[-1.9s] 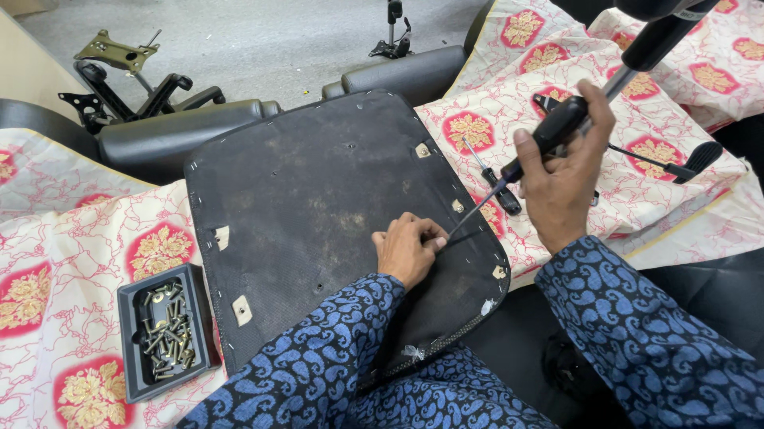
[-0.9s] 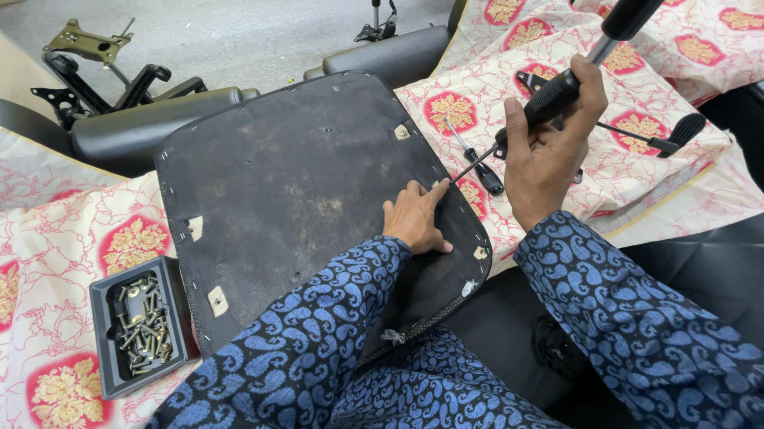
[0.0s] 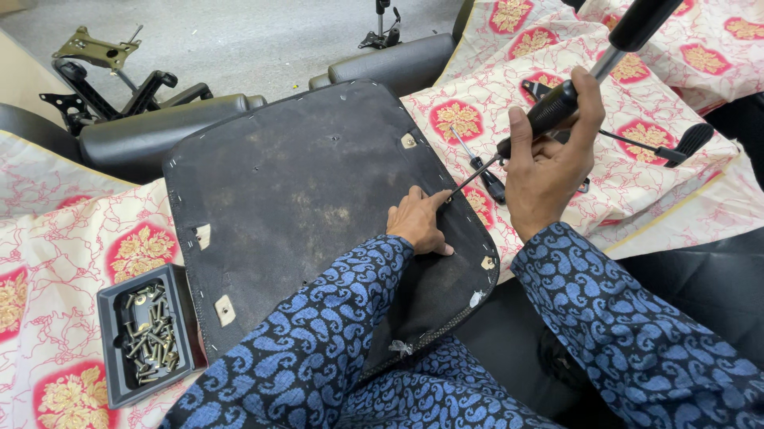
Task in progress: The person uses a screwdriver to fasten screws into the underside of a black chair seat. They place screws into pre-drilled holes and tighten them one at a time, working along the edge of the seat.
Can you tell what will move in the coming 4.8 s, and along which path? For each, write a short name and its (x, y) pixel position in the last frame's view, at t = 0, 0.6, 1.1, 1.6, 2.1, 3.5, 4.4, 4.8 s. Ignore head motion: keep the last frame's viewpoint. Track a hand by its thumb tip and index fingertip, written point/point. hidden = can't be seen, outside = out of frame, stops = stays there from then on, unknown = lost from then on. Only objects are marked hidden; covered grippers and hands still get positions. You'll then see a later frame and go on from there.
large black-handled screwdriver: (514, 139) (506, 127) (504, 124) (497, 118) stops
right hand: (514, 112)/(576, 75) (497, 104)/(548, 62) (502, 110)/(555, 54) (515, 79)/(535, 48) (519, 54)/(541, 53) (539, 54)/(527, 39) (520, 54)/(531, 41) (539, 65)/(531, 40)

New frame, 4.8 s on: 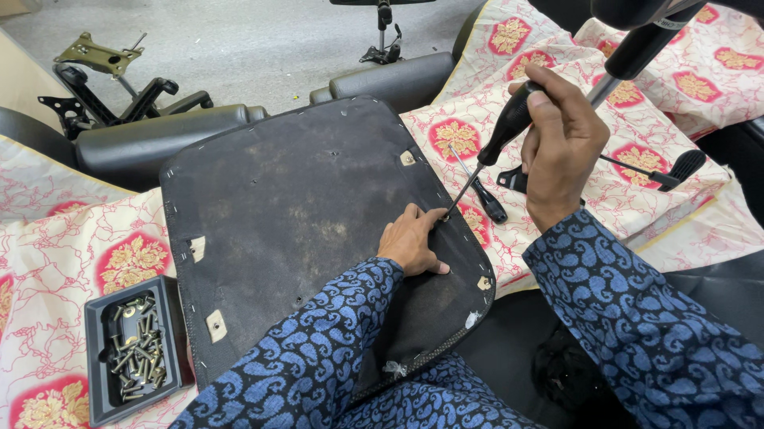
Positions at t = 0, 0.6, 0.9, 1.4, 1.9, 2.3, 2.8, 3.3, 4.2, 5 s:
right hand: (538, 98)/(531, 73) (531, 87)/(525, 77) (506, 82)/(519, 67) (517, 83)/(527, 83) (538, 91)/(529, 76) (534, 89)/(538, 66) (514, 84)/(527, 64) (508, 76)/(516, 65) (546, 93)/(521, 77) (499, 75)/(510, 69)

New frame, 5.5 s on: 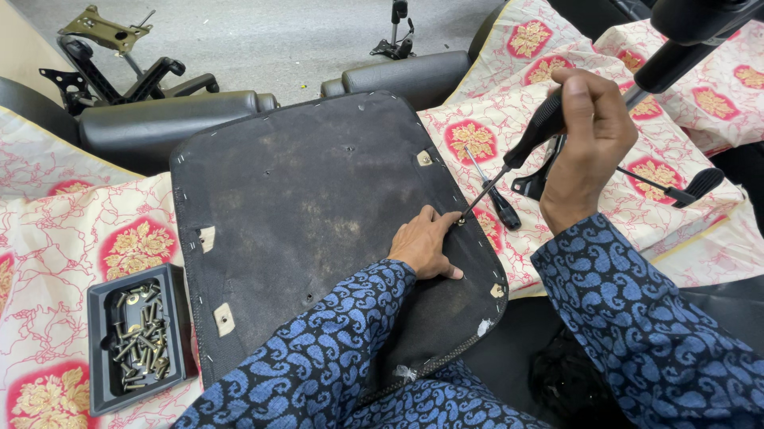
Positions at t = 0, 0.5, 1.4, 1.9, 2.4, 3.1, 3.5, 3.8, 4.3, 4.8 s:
right hand: (577, 77)/(558, 75) (570, 85)/(559, 78) (569, 100)/(558, 71) (573, 100)/(578, 72) (583, 93)/(588, 66) (566, 93)/(566, 70) (549, 96)/(556, 78) (580, 94)/(566, 79) (588, 98)/(579, 76) (577, 93)/(573, 69)

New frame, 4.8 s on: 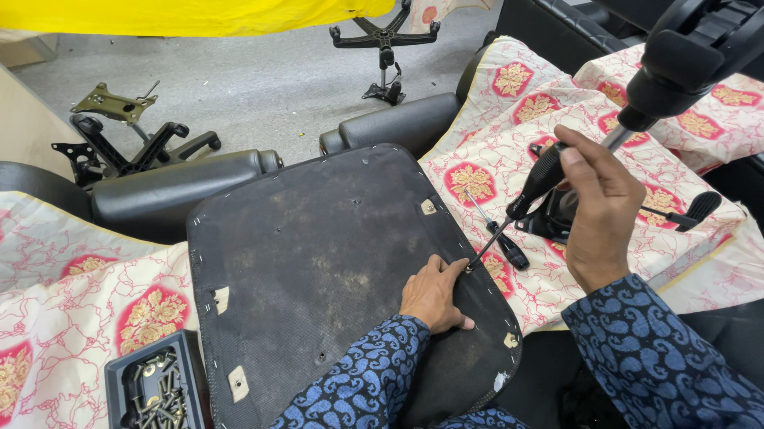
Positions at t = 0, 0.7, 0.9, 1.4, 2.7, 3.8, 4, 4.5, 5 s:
large black-handled screwdriver: (522, 204) (525, 207) (523, 207) (524, 208) (524, 217) (521, 214) (523, 222) (517, 225) (529, 222)
right hand: (566, 154)/(559, 131) (554, 158)/(560, 137) (575, 168)/(560, 145) (576, 170)/(567, 145) (549, 167)/(554, 148) (565, 177)/(554, 153) (542, 168)/(556, 155) (544, 165)/(540, 160) (604, 179)/(554, 150)

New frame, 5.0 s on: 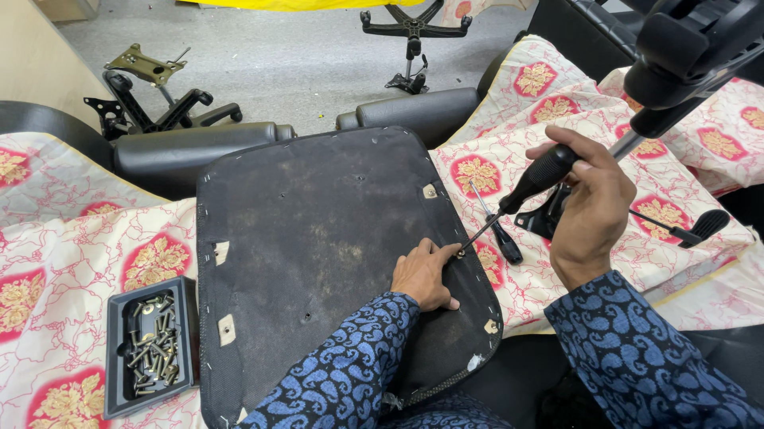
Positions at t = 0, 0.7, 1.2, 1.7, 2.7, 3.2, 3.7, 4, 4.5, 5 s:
large black-handled screwdriver: (516, 199) (518, 205) (511, 203) (518, 201) (514, 206) (507, 208) (503, 195) (506, 189) (511, 192) (498, 184)
right hand: (591, 160)/(547, 130) (559, 152)/(546, 140) (564, 162)/(544, 142) (574, 151)/(561, 134) (549, 153)/(557, 132) (544, 159)/(544, 157) (533, 137)/(537, 132) (548, 140)/(538, 117) (524, 135)/(531, 127) (505, 140)/(509, 128)

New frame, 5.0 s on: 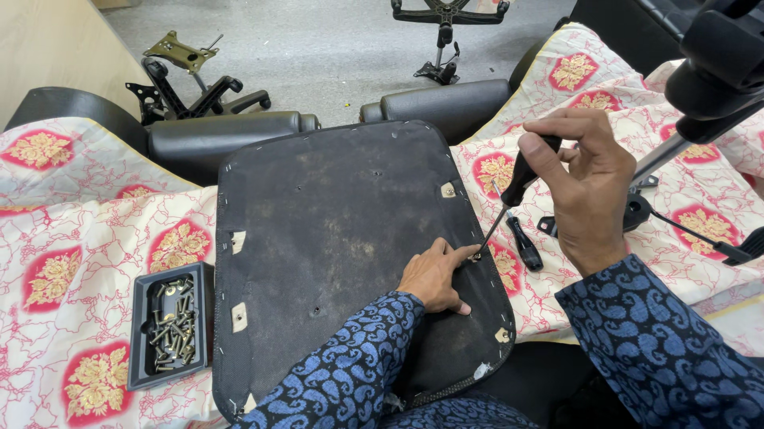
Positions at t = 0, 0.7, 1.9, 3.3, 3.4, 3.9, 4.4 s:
large black-handled screwdriver: (516, 189) (517, 187) (529, 194) (527, 194) (528, 197) stops
right hand: (527, 142)/(531, 130) (557, 121)/(553, 100) (583, 140)/(564, 123) (567, 140)/(560, 111) (588, 157)/(563, 131) (582, 155)/(572, 135) (561, 148)/(575, 128)

